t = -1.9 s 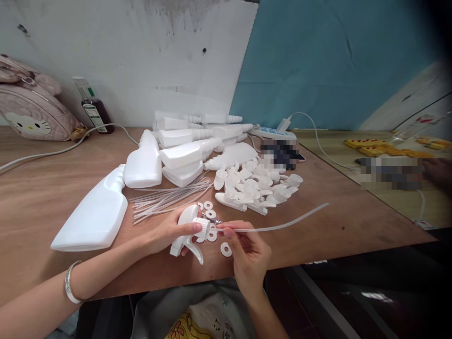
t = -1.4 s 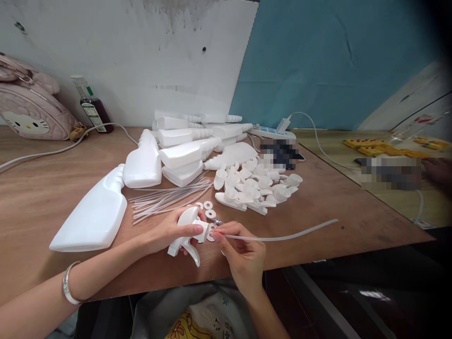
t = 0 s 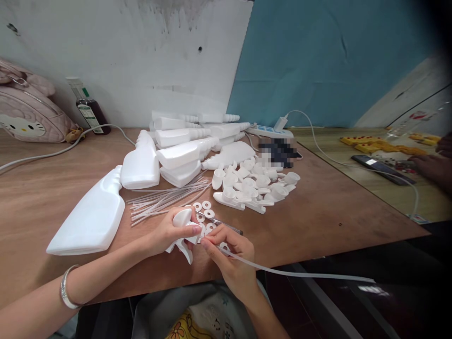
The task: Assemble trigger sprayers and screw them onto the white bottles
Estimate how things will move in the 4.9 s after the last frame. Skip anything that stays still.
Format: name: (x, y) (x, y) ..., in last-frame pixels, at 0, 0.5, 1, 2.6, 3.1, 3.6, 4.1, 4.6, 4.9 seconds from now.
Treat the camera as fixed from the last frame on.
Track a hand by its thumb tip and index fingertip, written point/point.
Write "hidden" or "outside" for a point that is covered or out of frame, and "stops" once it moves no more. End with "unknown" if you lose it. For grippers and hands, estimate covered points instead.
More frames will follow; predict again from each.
white trigger sprayer head: (184, 232) (184, 233) (187, 239) (287, 241) (289, 239) (274, 248) (260, 246) (253, 239) (249, 239)
translucent plastic dip tube: (286, 273) (286, 271) (298, 285) (213, 218) (214, 217) (242, 256) hidden hidden hidden
white plastic spray bottle: (89, 220) (89, 220) (89, 220) hidden hidden hidden (146, 260) (150, 256) (146, 255)
left hand: (205, 228)/(194, 227) (206, 230)/(194, 229) (211, 236)/(196, 235) unknown
right hand: (205, 239)/(209, 251) (204, 239)/(206, 250) (205, 247)/(209, 254) (306, 226)/(291, 226) (309, 224)/(291, 222) (292, 239)/(273, 229) (244, 264)/(251, 236) (243, 249)/(245, 226) (241, 250)/(240, 227)

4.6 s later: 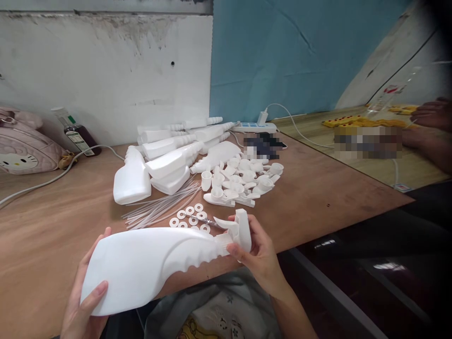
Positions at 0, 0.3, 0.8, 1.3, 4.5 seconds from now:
right hand: (228, 244)/(231, 222) (227, 245)/(227, 224) (225, 241)/(226, 227) (219, 251)/(223, 228) (216, 253)/(219, 232)

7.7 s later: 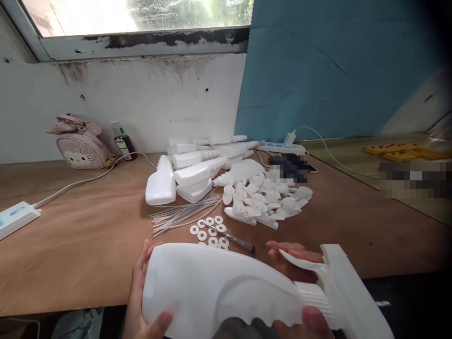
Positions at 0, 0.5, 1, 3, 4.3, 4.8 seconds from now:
white trigger sprayer head: hidden hidden (181, 188) (91, 128) stops
white plastic spray bottle: (215, 292) (219, 260) (188, 261) (108, 166) stops
white trigger sprayer head: hidden hidden hidden (244, 210) (234, 238) (227, 249)
left hand: (171, 297)/(146, 245) (216, 304)/(193, 235) (206, 281)/(172, 227) unknown

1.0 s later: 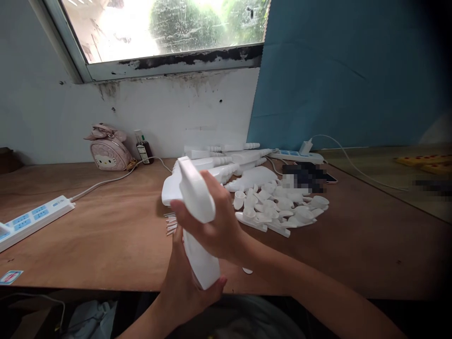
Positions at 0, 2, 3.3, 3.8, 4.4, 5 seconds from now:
white trigger sprayer head: (196, 190) (125, 137) stops
white plastic spray bottle: (201, 252) (133, 168) stops
white trigger sprayer head: hidden (254, 215) (244, 239) (237, 249) (234, 247) (238, 248)
right hand: (170, 205)/(182, 197) (254, 208)/(252, 205) (247, 246)/(246, 236) (238, 258)/(238, 243) (238, 256)/(237, 251) (237, 257)/(237, 251)

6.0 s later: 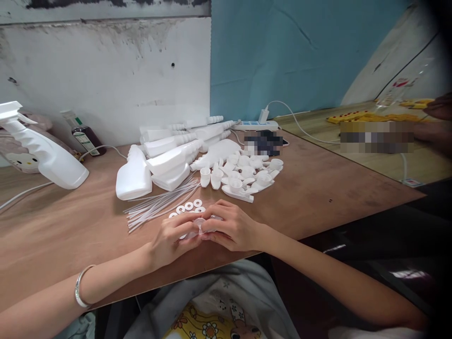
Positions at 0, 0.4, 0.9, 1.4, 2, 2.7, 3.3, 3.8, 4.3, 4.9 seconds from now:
left hand: (203, 234)/(205, 235) (201, 233)/(206, 232) (204, 237)/(204, 235) (203, 234)/(206, 228) (205, 234)/(204, 232) (204, 233)/(198, 230) (202, 234)/(201, 233) (203, 234)/(207, 230) (201, 230)/(202, 221) (199, 232)/(201, 216)
right hand: (204, 234)/(204, 232) (206, 231)/(201, 230) (207, 233)/(205, 231) (205, 235)/(204, 225) (203, 232)/(203, 230) (204, 231)/(203, 229) (204, 232)/(202, 230) (205, 230)/(203, 230) (203, 231)/(203, 227) (204, 232)/(201, 220)

